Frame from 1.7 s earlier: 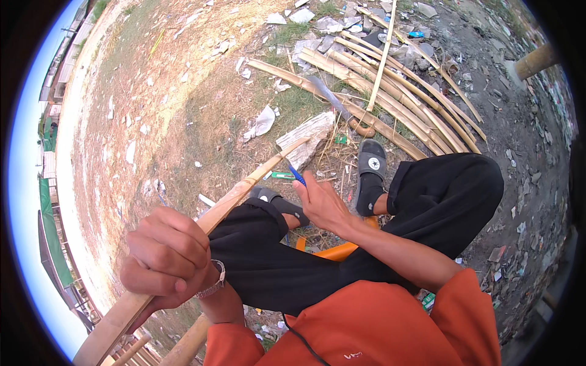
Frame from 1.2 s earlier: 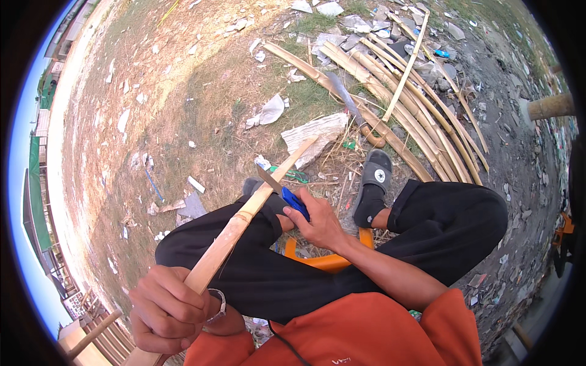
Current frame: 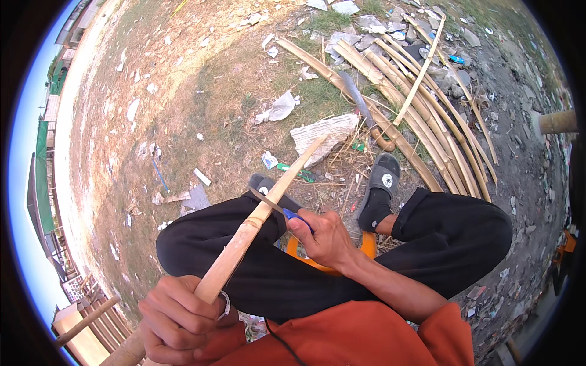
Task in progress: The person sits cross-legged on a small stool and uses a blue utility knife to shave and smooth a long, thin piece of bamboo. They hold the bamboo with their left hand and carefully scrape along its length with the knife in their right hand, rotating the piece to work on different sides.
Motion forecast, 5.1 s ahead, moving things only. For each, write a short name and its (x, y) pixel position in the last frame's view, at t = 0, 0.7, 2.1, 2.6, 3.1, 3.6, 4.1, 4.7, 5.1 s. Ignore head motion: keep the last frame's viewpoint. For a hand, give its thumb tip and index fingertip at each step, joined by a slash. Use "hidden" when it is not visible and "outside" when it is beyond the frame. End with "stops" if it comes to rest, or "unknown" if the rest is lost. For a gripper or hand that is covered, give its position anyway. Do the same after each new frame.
long thin bamboo strip: (223, 267) (203, 258) (218, 274) (216, 272) (219, 273) (215, 269) (169, 202) (170, 190) (190, 198)
blue utility knife: (288, 214) (306, 184) (285, 221) (281, 227) (288, 214) (303, 196) (279, 167) (290, 161) (305, 162)
left hand: outside/(195, 351) (136, 361)/(164, 328) outside/(187, 346) outside/(180, 340) outside/(184, 344) outside/(182, 342) (55, 278)/(99, 232) (42, 264)/(92, 217) (58, 305)/(103, 257)
right hand: (295, 214)/(305, 226) (306, 191)/(318, 205) (293, 230)/(303, 242) (288, 230)/(299, 236) (296, 221)/(302, 227) (301, 210)/(312, 226) (286, 174)/(297, 194) (296, 167)/(307, 189) (306, 164)/(311, 186)

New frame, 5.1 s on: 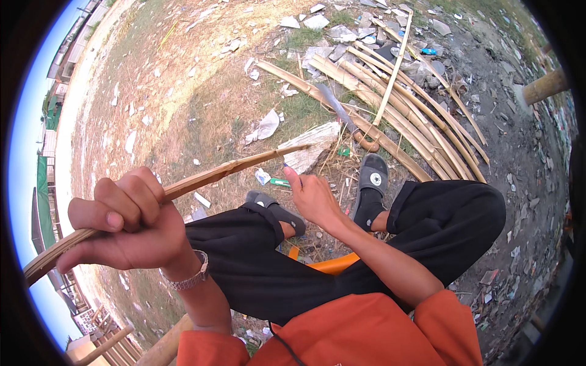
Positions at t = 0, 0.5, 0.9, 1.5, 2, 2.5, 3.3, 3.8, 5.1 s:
long thin bamboo strip: (179, 188) (183, 192) (157, 190) (166, 193) (170, 190) (171, 194) (193, 200) (191, 193) (174, 200)
blue utility knife: (288, 170) (294, 166) (283, 160) (294, 160) (298, 164) (297, 158) (308, 161) (311, 157) (300, 164)
left hand: (66, 272)/(112, 231) (68, 283)/(114, 244) (61, 240)/(100, 205) (63, 256)/(106, 214) (62, 260)/(104, 219) (64, 267)/(103, 228) (72, 292)/(114, 243) (65, 270)/(112, 222) (68, 266)/(110, 209)
right hand: (288, 171)/(298, 193) (298, 169)/(306, 191) (285, 162)/(297, 180) (294, 162)/(303, 183) (299, 162)/(307, 180) (299, 159)/(308, 178) (310, 160)/(315, 177) (309, 157)/(316, 172) (301, 163)/(307, 180)

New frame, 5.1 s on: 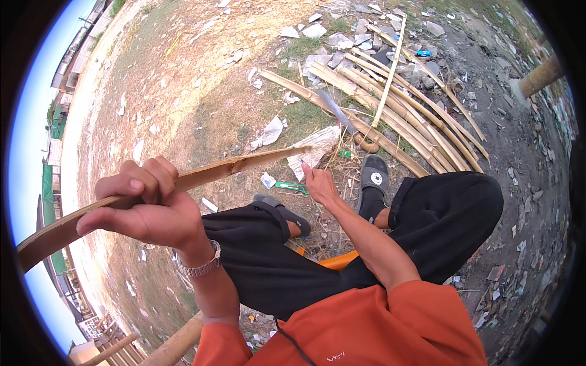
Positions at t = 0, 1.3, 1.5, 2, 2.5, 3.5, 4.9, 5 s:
long thin bamboo strip: (190, 180) (191, 178) (192, 173) (198, 171) (191, 174) (188, 178) (191, 177) (194, 176)
blue utility knife: (304, 164) (311, 158) (317, 163) (300, 165) (302, 168) (300, 164) (316, 160) (322, 164)
left hand: (84, 236)/(132, 186) (83, 236)/(132, 190) (82, 236)/(131, 196) (81, 241)/(133, 208) (82, 234)/(132, 198) (84, 233)/(134, 189) (88, 244)/(140, 202) (91, 248)/(144, 205)
right hand: (304, 162)/(311, 180) (310, 158)/(315, 174) (312, 162)/(319, 176) (305, 167)/(311, 183) (303, 168)/(307, 183) (301, 165)/(309, 183) (318, 161)/(330, 172) (321, 161)/(332, 171)

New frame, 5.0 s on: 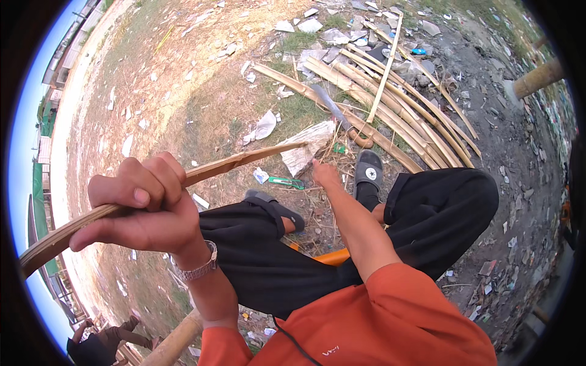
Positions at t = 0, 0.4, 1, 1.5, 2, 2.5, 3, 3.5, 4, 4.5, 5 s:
long thin bamboo strip: (196, 174) (182, 178) (200, 178) (181, 192) (121, 200) (125, 164) (141, 188) (143, 186) (135, 190) (147, 192) (150, 188)
blue utility knife: (315, 161) (311, 151) (322, 156) (301, 140) (282, 172) (307, 192) (265, 175) (262, 177) (268, 171) (278, 170) (287, 165)
left hand: (84, 258)/(141, 207) (75, 235)/(127, 184) (81, 261)/(137, 210) (103, 229)/(125, 196) (80, 247)/(111, 149) (81, 179)/(91, 151) (95, 198)/(95, 167) (94, 197)/(93, 168) (95, 204)/(96, 171) (102, 215)/(101, 170) (99, 213)/(103, 164)
right hand: (314, 158)/(325, 168) (311, 156)/(317, 159) (317, 160)/(326, 162) (301, 148)/(308, 145) (280, 182)/(287, 173) (313, 203)/(318, 191) (268, 190)/(279, 188) (265, 193)/(277, 189) (269, 187)/(279, 182) (280, 181)/(288, 179) (291, 177)/(300, 176)

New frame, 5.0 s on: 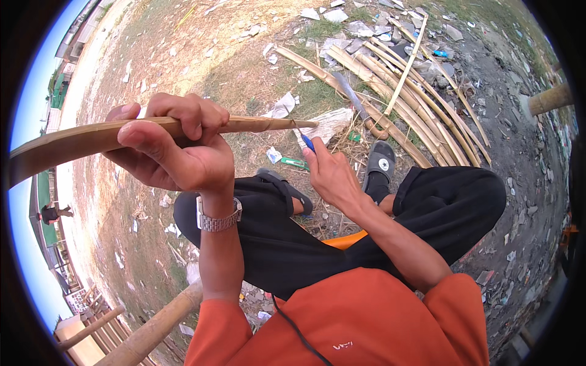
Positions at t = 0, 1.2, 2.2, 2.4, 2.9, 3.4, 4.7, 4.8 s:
long thin bamboo strip: (179, 127) (142, 101) (171, 112) (190, 108) (227, 116) (236, 122) (256, 134) (263, 139)
blue utility knife: (307, 142) (307, 136) (299, 145) (303, 142) (299, 143) (288, 153) (286, 140) (301, 141)
left hand: (117, 143)/(130, 98) (162, 113)/(155, 97) (109, 127)/(143, 108) (108, 134)/(157, 102) (104, 170)/(170, 160) (107, 173)/(178, 168) (137, 166)/(196, 176) (144, 180)/(203, 185)
right hand: (310, 154)/(318, 154) (306, 146)/(314, 148) (302, 154)/(309, 154) (305, 151)/(310, 151) (299, 154)/(306, 151) (294, 166)/(305, 162) (297, 140)/(309, 161) (305, 141)/(317, 160)

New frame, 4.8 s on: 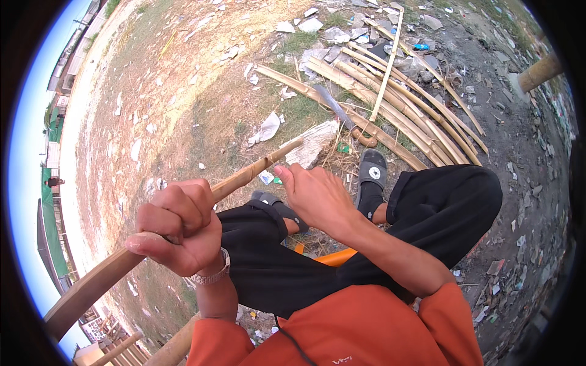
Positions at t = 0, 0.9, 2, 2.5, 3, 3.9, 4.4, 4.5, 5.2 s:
long thin bamboo strip: (220, 190) (215, 182) (188, 178) (193, 176) (197, 179) (186, 180) (191, 180) (188, 179) (192, 177)
blue utility knife: (277, 168) (287, 159) (265, 174) (272, 174) (278, 174) (271, 170) (268, 160) (268, 153) (295, 144)
left hand: (126, 244)/(176, 237) (119, 236)/(173, 231) (101, 244)/(147, 231) (111, 252)/(154, 236) (116, 246)/(163, 232) (106, 239)/(153, 223) (106, 208)/(148, 209) (108, 192)/(149, 202) (102, 207)/(146, 212)
right hand: (280, 169)/(297, 184) (292, 161)/(303, 174) (269, 172)/(287, 196) (274, 173)/(291, 197) (282, 170)/(298, 198) (277, 173)/(284, 182) (271, 163)/(282, 166) (274, 155)/(284, 157) (296, 145)/(304, 146)

